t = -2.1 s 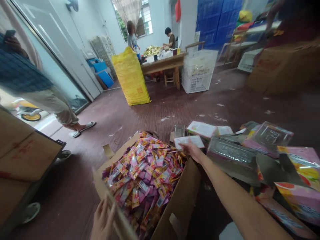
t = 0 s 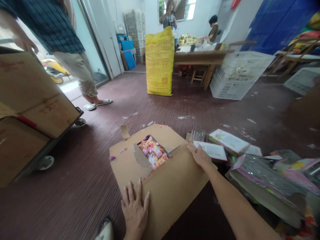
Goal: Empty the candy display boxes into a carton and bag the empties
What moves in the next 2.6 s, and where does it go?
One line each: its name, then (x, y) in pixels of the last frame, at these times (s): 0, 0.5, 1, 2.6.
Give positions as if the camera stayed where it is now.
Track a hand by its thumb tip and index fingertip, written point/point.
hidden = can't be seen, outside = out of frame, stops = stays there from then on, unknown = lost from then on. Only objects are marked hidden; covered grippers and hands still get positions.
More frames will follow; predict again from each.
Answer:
brown cardboard carton of candy: (158, 177) (157, 181) (145, 208) (138, 205)
left hand: (147, 197)/(140, 183) (125, 181)/(124, 168) (118, 187)/(114, 177) (127, 197)/(122, 183)
right hand: (189, 146)/(198, 146) (198, 193)/(205, 203) outside (158, 201)/(161, 185)

